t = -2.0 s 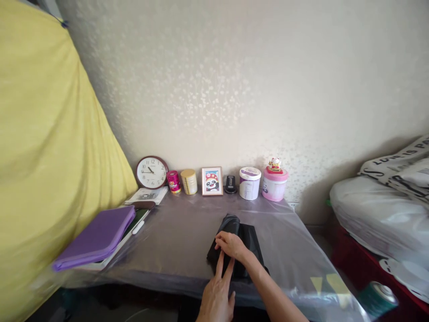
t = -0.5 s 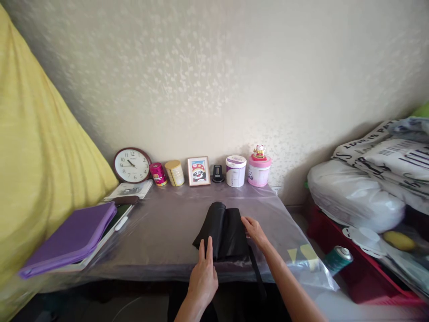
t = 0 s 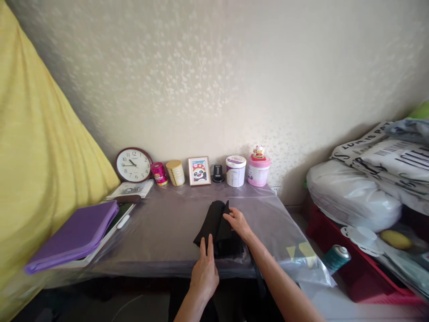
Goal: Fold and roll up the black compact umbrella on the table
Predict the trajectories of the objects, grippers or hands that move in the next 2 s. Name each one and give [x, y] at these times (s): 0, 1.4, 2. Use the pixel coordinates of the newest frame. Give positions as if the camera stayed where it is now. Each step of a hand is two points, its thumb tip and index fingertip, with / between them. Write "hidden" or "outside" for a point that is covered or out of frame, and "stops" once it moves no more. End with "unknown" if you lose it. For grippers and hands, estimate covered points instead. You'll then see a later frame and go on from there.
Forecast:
right hand: [224, 214]/[225, 211] [210, 224]/[204, 224] [220, 210]/[224, 205]

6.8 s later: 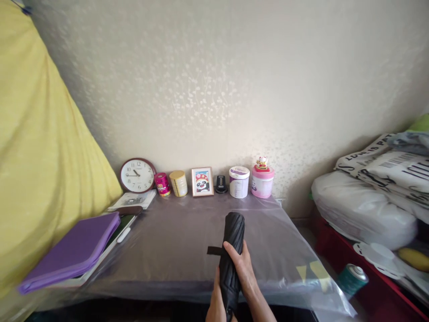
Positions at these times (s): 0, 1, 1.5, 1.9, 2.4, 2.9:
black compact umbrella: [231, 259] [224, 255] [224, 254] [223, 255] [219, 256] [219, 256]
left hand: [236, 311]/[217, 271] [218, 284]/[214, 255] [216, 282]/[219, 257] [216, 287]/[214, 259] [209, 300]/[209, 262] [205, 298]/[209, 261]
right hand: [228, 242]/[232, 238] [224, 252]/[218, 246] [223, 251]/[224, 251] [217, 247]/[214, 245] [220, 244]/[215, 240] [225, 247]/[224, 249]

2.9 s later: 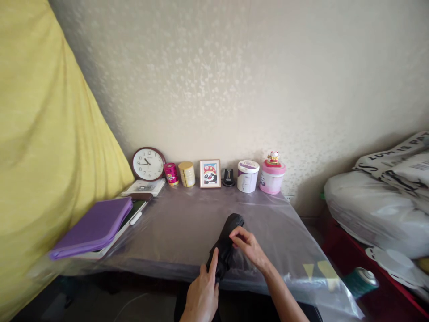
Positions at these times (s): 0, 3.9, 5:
black compact umbrella: [225, 246] [220, 220] [243, 241]
left hand: [211, 283]/[216, 250] [216, 251]/[205, 238] [219, 277]/[220, 247]
right hand: [233, 238]/[231, 240] [250, 229]/[249, 230] [278, 225]/[274, 224]

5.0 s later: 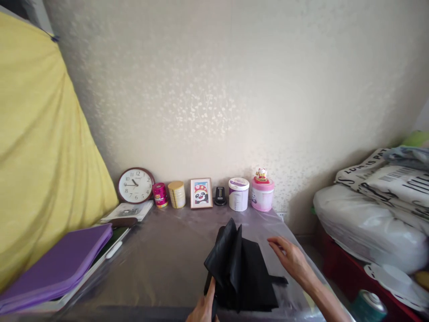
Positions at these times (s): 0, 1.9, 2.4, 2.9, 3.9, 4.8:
left hand: [209, 321]/[211, 278] [214, 321]/[229, 282] unknown
right hand: [271, 245]/[267, 245] [214, 255]/[211, 258] [219, 242]/[218, 245] [241, 223]/[238, 224] [253, 256]/[254, 254] [247, 252]/[249, 247]

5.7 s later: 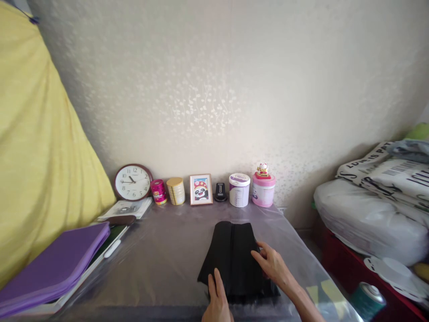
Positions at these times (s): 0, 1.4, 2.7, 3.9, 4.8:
left hand: [217, 313]/[216, 270] [222, 314]/[217, 280] [217, 310]/[226, 268] [219, 306]/[220, 266] [219, 309]/[219, 276]
right hand: [254, 250]/[254, 244] [208, 244]/[209, 236] [210, 248]/[209, 251] [255, 247]/[254, 249] [211, 234]/[212, 230]

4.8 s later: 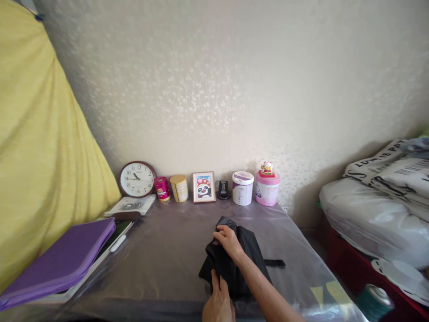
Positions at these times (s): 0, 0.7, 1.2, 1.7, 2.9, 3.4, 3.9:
left hand: [222, 305]/[222, 273] [227, 305]/[230, 262] [221, 298]/[228, 264] [220, 299]/[223, 263] [223, 296]/[222, 264] [224, 299]/[222, 278] [226, 304]/[229, 268]
right hand: [214, 232]/[215, 228] [213, 244]/[207, 242] [216, 241]/[213, 245] [235, 214]/[233, 218] [238, 227]/[238, 232] [215, 235]/[217, 230] [213, 240]/[210, 237]

